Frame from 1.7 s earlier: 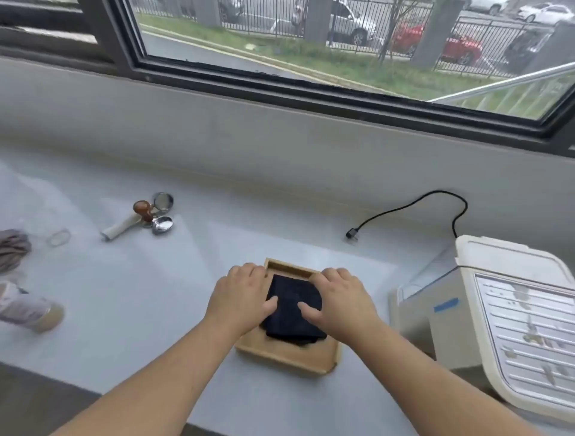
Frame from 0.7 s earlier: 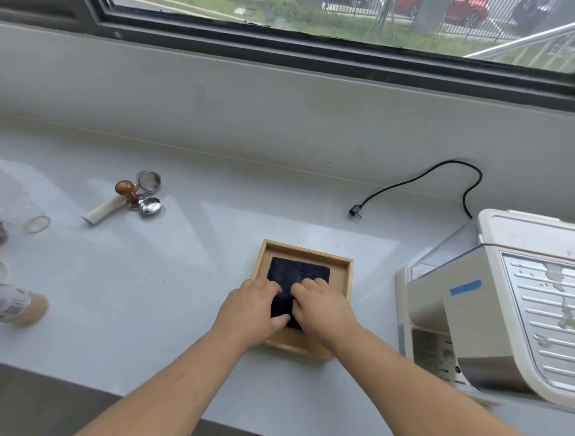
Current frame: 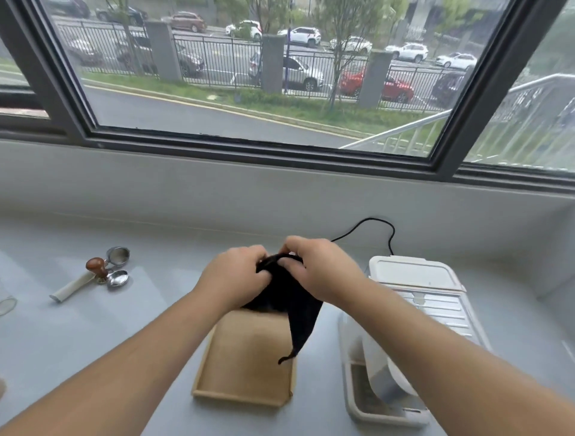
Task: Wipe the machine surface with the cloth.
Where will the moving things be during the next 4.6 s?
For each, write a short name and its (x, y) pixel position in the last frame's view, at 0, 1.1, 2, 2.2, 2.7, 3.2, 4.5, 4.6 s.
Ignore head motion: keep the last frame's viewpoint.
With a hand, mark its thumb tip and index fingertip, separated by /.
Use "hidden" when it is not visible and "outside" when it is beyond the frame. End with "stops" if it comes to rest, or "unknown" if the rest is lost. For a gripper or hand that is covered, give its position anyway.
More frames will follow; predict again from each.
dark navy cloth: (287, 295) (477, 224) (412, 266) (421, 280) (446, 348) (436, 272) (469, 328) (471, 317)
left hand: (264, 272)/(263, 269) (417, 238)/(396, 218) (386, 282)/(394, 259) (391, 277)/(397, 263) (389, 274)/(386, 263) (389, 272)/(389, 262) (402, 281)/(383, 262) (413, 288)/(384, 264)
right hand: (282, 256)/(282, 257) (474, 198)/(472, 209) (405, 285)/(418, 285) (414, 306)/(420, 306) (447, 379)/(459, 377) (431, 293)/(441, 292) (459, 352)/(470, 353) (459, 337)/(470, 336)

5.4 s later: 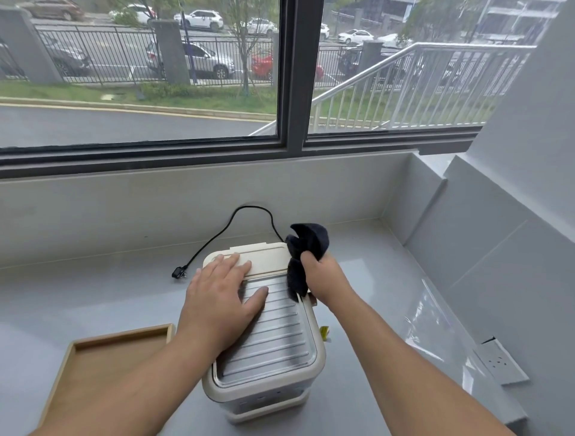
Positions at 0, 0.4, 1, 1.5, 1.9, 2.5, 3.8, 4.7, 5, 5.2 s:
dark navy cloth: (305, 252) (318, 301) (268, 387) (185, 360) (181, 313) (203, 286) (214, 375) (273, 435) (305, 417) (309, 412)
left hand: (264, 286)/(248, 259) (264, 286)/(248, 261) (240, 290)/(233, 281) (171, 302)/(177, 331) (204, 317)/(185, 299) (197, 284)/(200, 272) (214, 384)/(213, 382) (276, 405)/(281, 407) (299, 401)/(307, 406) (316, 402)/(322, 415)
right hand: (305, 256)/(302, 268) (323, 309)/(318, 314) (287, 396)/(282, 372) (201, 341)/(192, 324) (200, 324)/(178, 302) (232, 322)/(232, 298) (234, 320)/(235, 300) (291, 394)/(284, 387) outside/(304, 388) (313, 422)/(310, 395)

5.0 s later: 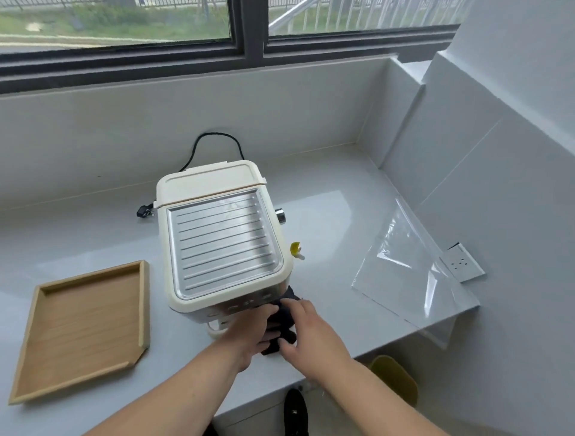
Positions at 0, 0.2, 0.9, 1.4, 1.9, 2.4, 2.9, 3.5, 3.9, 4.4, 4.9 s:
dark navy cloth: (281, 324) (283, 319) (275, 309) (285, 281) (275, 247) (271, 202) (233, 182) (261, 195) (251, 231) (255, 232) (240, 233)
left hand: (275, 312)/(284, 315) (291, 310)/(297, 320) (301, 229)/(297, 217) (260, 218)/(236, 189) (259, 221)/(236, 188) (260, 219)/(236, 188) (261, 217)/(232, 198) (195, 201)/(205, 193) (201, 208)/(214, 214) (235, 220)/(240, 189) (367, 245)/(365, 200)
right hand: (279, 338)/(279, 300) (290, 327)/(286, 305) (300, 295)/(298, 294) (297, 260)/(290, 263) (273, 224)/(265, 225) (272, 183)/(265, 180) (238, 179)/(224, 172) (199, 232)/(189, 225) (206, 241)/(182, 233) (243, 222)/(242, 206) (371, 234)/(391, 196)

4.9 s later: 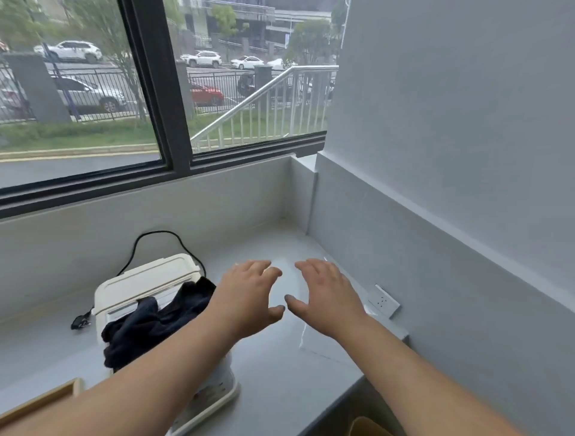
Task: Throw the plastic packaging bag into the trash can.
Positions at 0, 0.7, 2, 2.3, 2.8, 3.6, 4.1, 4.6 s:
clear plastic packaging bag: (323, 333) (323, 333) (358, 313) (364, 281) (358, 280) (347, 263) (326, 291) (344, 256)
left hand: (285, 304)/(279, 268) (341, 327)/(332, 297) (328, 291)/(290, 268) (332, 274)/(302, 274) (315, 254)/(317, 258) (298, 244)/(306, 245) (301, 241)/(314, 237) (330, 231)/(340, 237)
right hand: (287, 294)/(298, 261) (353, 328)/(358, 296) (368, 276)/(366, 278) (393, 256)/(391, 257) (385, 287)/(378, 279) (391, 255)/(381, 250) (398, 277)/(378, 274) (345, 267)/(343, 257)

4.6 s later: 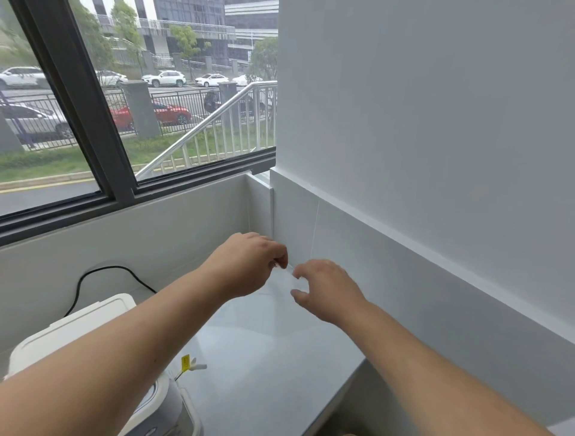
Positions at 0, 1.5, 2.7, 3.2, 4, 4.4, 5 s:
clear plastic packaging bag: (286, 280) (319, 344) outside outside outside outside outside
left hand: (272, 254)/(284, 259) (302, 309)/(311, 304) (346, 420)/(348, 380) (337, 418)/(339, 392) (333, 416)/(339, 390) (334, 417)/(339, 391) (347, 427)/(346, 380)
right hand: (294, 289)/(293, 278) (375, 339)/(353, 331) outside outside outside outside outside/(388, 417)

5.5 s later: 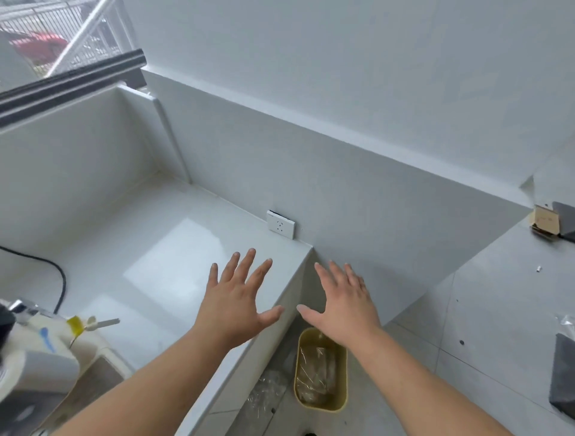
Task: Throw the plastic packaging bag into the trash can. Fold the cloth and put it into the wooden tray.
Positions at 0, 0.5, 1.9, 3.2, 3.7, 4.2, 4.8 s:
dark navy cloth: (5, 324) (5, 324) (5, 324) outside outside outside outside
left hand: (282, 304)/(267, 255) (244, 266)/(222, 210) outside outside outside unknown
right hand: (300, 303)/(320, 260) (260, 256)/(282, 203) outside outside outside outside unknown

